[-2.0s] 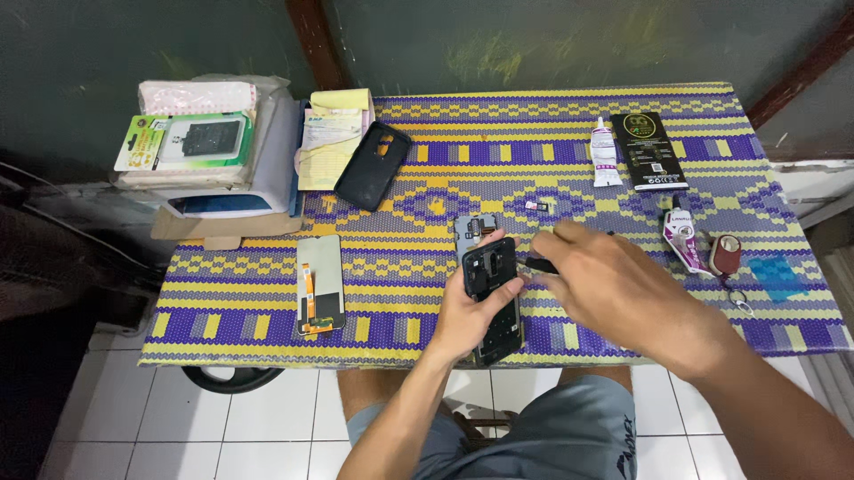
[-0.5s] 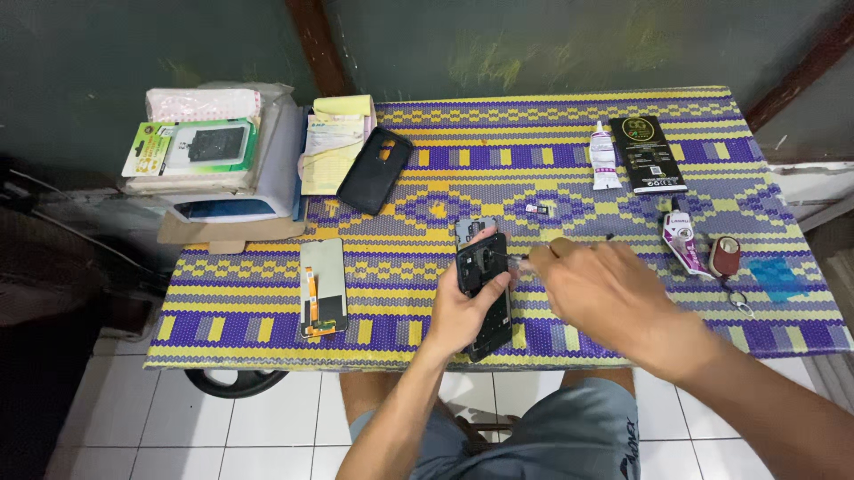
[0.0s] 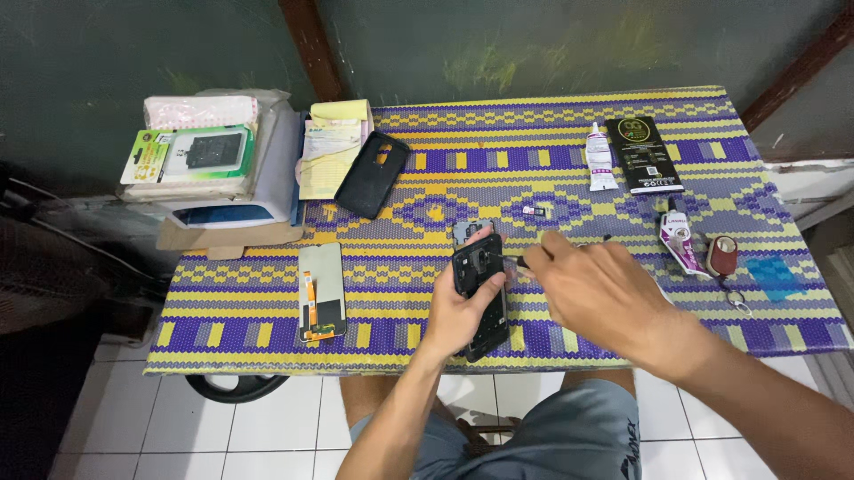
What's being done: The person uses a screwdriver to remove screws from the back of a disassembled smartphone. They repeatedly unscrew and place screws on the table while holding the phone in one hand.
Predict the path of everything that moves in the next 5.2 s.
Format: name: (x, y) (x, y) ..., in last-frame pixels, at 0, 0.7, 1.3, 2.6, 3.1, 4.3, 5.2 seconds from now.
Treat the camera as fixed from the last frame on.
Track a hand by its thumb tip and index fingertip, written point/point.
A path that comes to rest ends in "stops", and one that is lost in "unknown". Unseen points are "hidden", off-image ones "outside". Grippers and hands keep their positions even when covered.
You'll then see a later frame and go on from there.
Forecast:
black opened smartphone: (482, 295) (482, 294) (477, 290) (480, 283) (469, 270) (446, 249) (450, 251)
black precision screwdriver: (536, 263) (537, 264) (536, 267) (590, 292) (587, 290) (573, 315) (570, 311)
left hand: (497, 278)/(485, 232) (501, 280)/(491, 233) (489, 278)/(490, 233) (474, 261)/(485, 249) (475, 268)/(474, 240) (471, 268)/(463, 228) (481, 273)/(469, 232)
right hand: (556, 274)/(541, 269) (554, 281)/(542, 276) (545, 273)/(540, 284) (582, 304)/(583, 293) (585, 305)/(588, 292) (565, 328)/(565, 314) (564, 321)/(559, 308)

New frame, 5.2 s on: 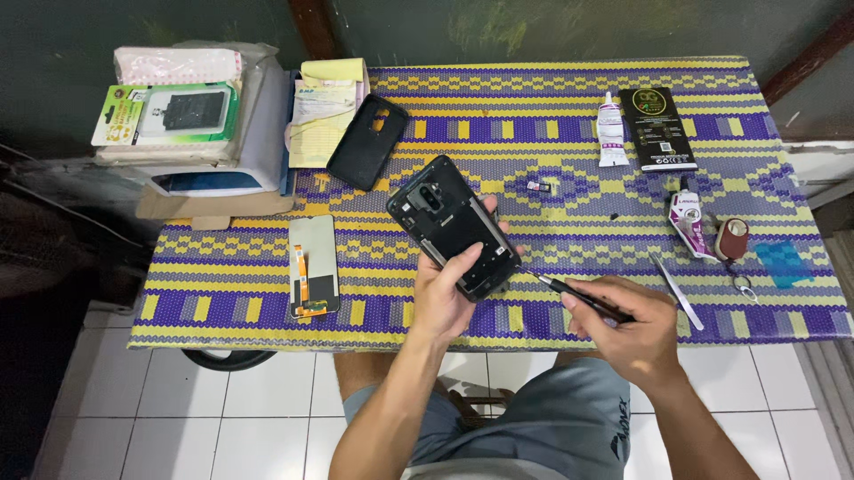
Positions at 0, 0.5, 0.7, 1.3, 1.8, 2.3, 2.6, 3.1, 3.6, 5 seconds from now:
black opened smartphone: (454, 228) (454, 228) (457, 230) (441, 234) (438, 236) (435, 238) (431, 239) (429, 241) (422, 241) (427, 236)
black precision screwdriver: (578, 295) (574, 292) (567, 287) (539, 265) (542, 258) (539, 252) (540, 257) (543, 260) (541, 258) (571, 252)
left hand: (486, 253)/(475, 208) (487, 252)/(475, 209) (492, 254)/(476, 210) (471, 249)/(449, 207) (467, 254)/(455, 209) (471, 241)/(455, 213) (454, 238)/(449, 213) (457, 242)/(450, 213) (457, 247)/(447, 217) (455, 244)/(456, 216)
right hand: (571, 305)/(567, 292) (566, 302)/(563, 288) (565, 297)/(554, 283) (542, 277)/(538, 272) (546, 267)/(548, 273) (543, 271)/(516, 261) (534, 267)/(511, 256) (532, 269)/(522, 269) (526, 267)/(521, 267) (558, 260)/(548, 249)

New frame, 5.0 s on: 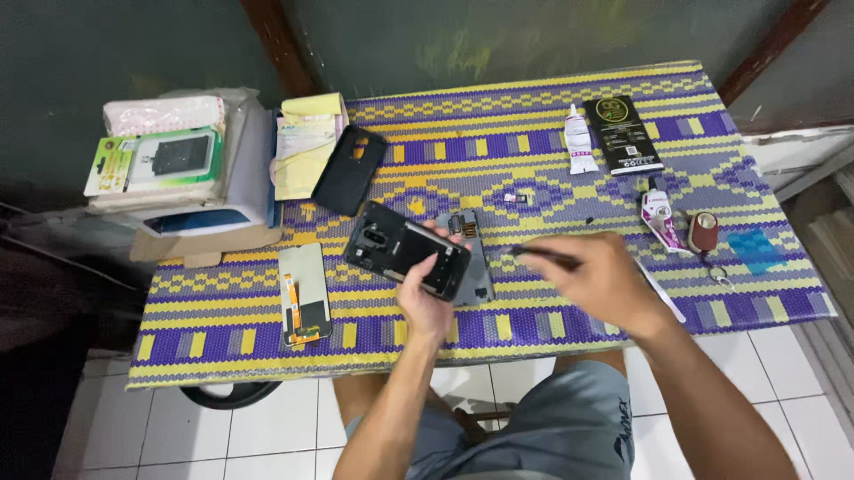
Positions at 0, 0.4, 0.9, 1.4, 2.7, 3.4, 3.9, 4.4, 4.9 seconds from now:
black precision screwdriver: (542, 253) (576, 266) (563, 265) (572, 273) (530, 299) (513, 288) (505, 275) (501, 264) (505, 263)
left hand: (434, 256)/(433, 229) (410, 253)/(424, 235) (435, 247)/(441, 235) (433, 251)/(453, 224) (458, 263)/(439, 217) (461, 261)/(440, 219) (453, 259)/(433, 222) (450, 256)/(429, 217) (450, 252)/(430, 215)
right hand: (531, 262)/(521, 253) (562, 272)/(566, 269) (557, 273)/(561, 269) (555, 278)/(562, 272) (520, 304)/(522, 298) (509, 296)/(492, 294) (495, 278)/(509, 289) (499, 269)/(503, 281) (496, 275)/(507, 287)

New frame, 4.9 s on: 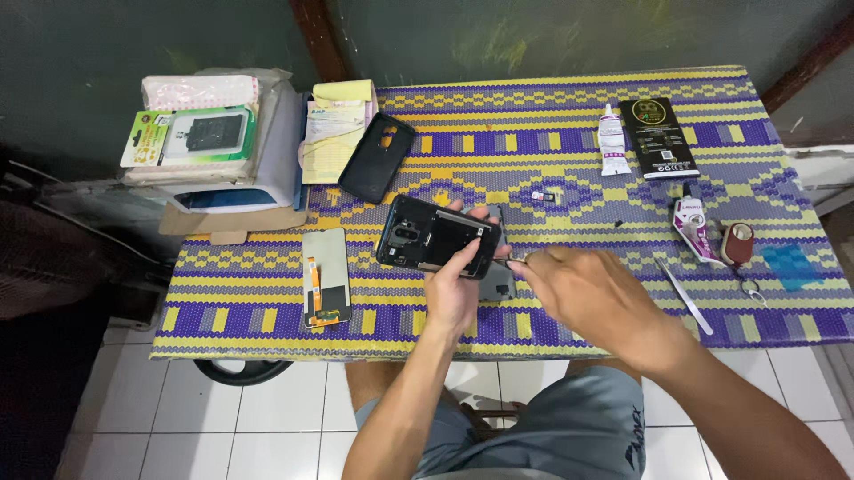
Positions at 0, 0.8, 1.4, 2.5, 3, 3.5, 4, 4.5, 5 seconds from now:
black opened smartphone: (439, 237) (440, 237) (438, 236) (466, 279) (440, 249) (442, 240) stops
black precision screwdriver: (535, 263) (530, 265) (526, 267) (522, 296) (572, 281) (584, 266) (581, 294) (559, 300) (559, 300)
left hand: (479, 248)/(460, 209) (480, 249)/(461, 210) (479, 249)/(462, 207) (499, 282)/(493, 251) (483, 260)/(459, 222) (482, 253)/(458, 212) (473, 236)/(491, 213) (479, 247)/(468, 209) (478, 246)/(466, 209)
right hand: (526, 274)/(535, 287) (527, 274)/(533, 284) (520, 276)/(521, 280) (522, 304)/(528, 325) (563, 289)/(559, 269) (568, 276)/(574, 266) (571, 304)/(571, 295) (551, 308)/(547, 302) (548, 304)/(543, 294)

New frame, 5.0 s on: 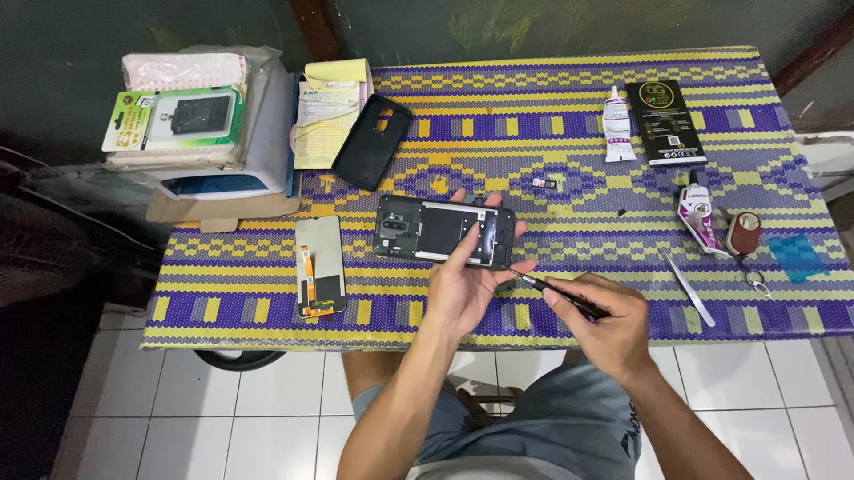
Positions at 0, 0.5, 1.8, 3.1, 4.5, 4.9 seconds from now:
black opened smartphone: (444, 232) (442, 231) (425, 220) (436, 223) (455, 250) (438, 234)
black precision screwdriver: (560, 293) (561, 293) (520, 266) (518, 273) (527, 293) (604, 235)
left hand: (477, 237)/(465, 198) (478, 238)/(463, 196) (466, 229)/(459, 194) (478, 238)/(466, 197) (496, 257)/(483, 222) (469, 243)/(485, 226)
right hand: (548, 297)/(544, 287) (548, 300)/(546, 288) (520, 275)/(506, 257) (537, 295)/(514, 279) (530, 297)/(521, 304) (588, 244)/(600, 238)

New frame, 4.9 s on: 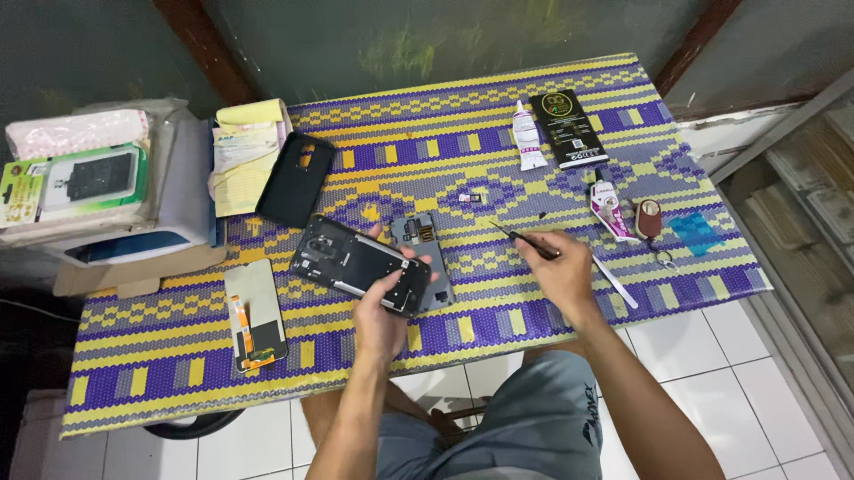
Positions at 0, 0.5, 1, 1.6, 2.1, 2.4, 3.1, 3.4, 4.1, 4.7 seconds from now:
black precision screwdriver: (524, 240) (513, 240) (515, 276) (478, 304) (477, 302) (473, 302) (448, 280) stops
left hand: (391, 270)/(406, 250) (385, 270)/(405, 251) (362, 270)/(384, 243) (381, 282)/(379, 232) (389, 283)/(386, 232) (391, 284)/(385, 232) (388, 269)/(402, 237) (394, 264)/(397, 233) (412, 273)/(390, 225) (419, 275)/(398, 232)
right hand: (512, 250)/(521, 243) (510, 251)/(514, 244) (505, 284)/(510, 274) (470, 311)/(469, 306) (469, 309)/(465, 302) (462, 308)/(461, 302) (453, 289)/(442, 282) (450, 286)/(443, 276) (451, 280)/(454, 282) (450, 293)/(445, 279)

